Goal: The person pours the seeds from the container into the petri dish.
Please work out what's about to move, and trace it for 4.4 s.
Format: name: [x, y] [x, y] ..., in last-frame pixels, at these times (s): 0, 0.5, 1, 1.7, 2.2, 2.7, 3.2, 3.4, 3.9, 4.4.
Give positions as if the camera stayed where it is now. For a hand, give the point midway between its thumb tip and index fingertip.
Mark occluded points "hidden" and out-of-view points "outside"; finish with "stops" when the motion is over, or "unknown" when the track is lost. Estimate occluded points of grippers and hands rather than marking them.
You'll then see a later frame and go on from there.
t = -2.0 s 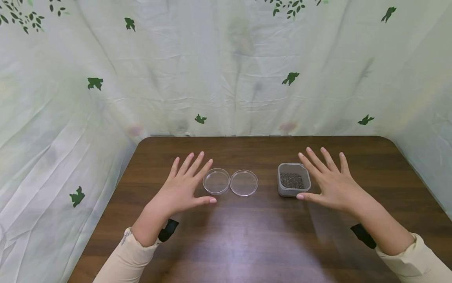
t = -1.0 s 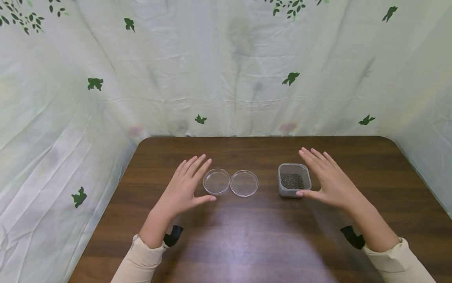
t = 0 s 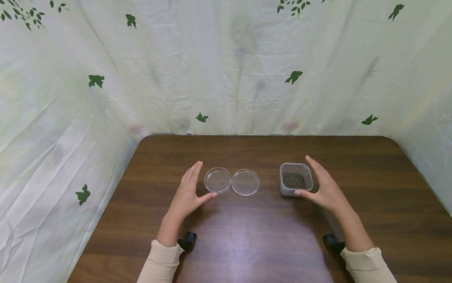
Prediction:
square clear plastic seed container: [296, 179] [296, 179] [296, 179] [296, 179] [295, 178] [292, 172] [279, 165] [274, 163] [262, 160] [249, 161]
right hand: [294, 175] [294, 175] [294, 176] [294, 177] [293, 177] [290, 171] [278, 163] [272, 162] [259, 159] [245, 159]

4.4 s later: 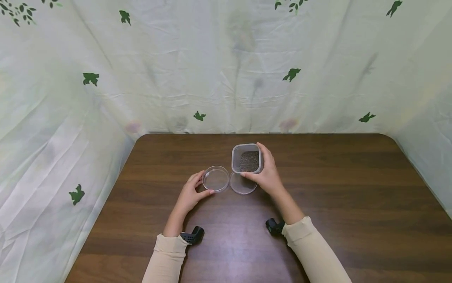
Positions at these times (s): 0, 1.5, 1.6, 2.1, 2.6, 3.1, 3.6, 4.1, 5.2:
square clear plastic seed container: [246, 160] [232, 164] [231, 164] [229, 164] [227, 164] [226, 164] [225, 163] [225, 163] hidden
right hand: [243, 158] [224, 164] [223, 164] [220, 165] [218, 165] unknown

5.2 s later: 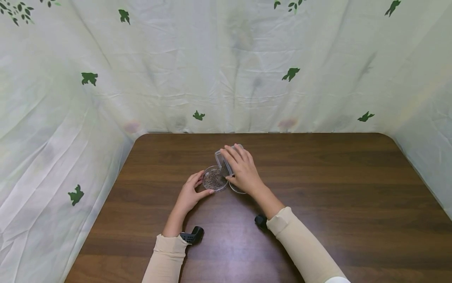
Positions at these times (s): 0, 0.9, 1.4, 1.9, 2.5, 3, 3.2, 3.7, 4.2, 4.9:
square clear plastic seed container: hidden [227, 162] [230, 161] [234, 159] [240, 157] [250, 156] [255, 156] [266, 156] [279, 158] [294, 163]

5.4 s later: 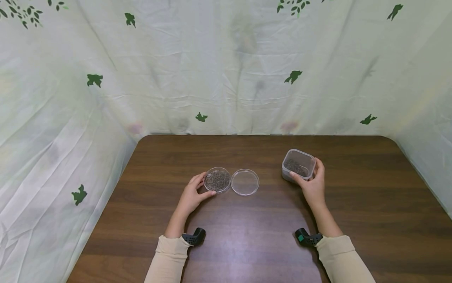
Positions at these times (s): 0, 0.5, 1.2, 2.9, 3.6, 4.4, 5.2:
right hand: [296, 165] [298, 166] [300, 161] [251, 179] [247, 182] stops

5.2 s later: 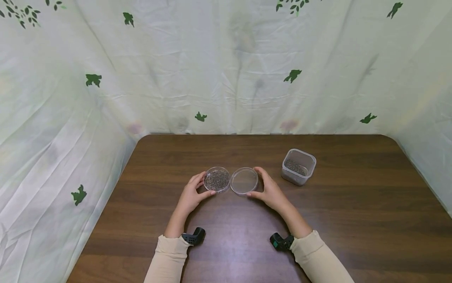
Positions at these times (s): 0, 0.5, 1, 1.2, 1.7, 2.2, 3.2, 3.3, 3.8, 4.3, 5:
clear round petri dish lid: [244, 181] [242, 180] [238, 178] [238, 178] [236, 176] [235, 175] [231, 175] [230, 175] [226, 176] [220, 177] [217, 178]
right hand: [244, 180] [240, 178] [235, 176] [233, 175] [229, 174] [227, 172] [222, 172] [221, 172] [218, 175] [215, 177] [215, 179]

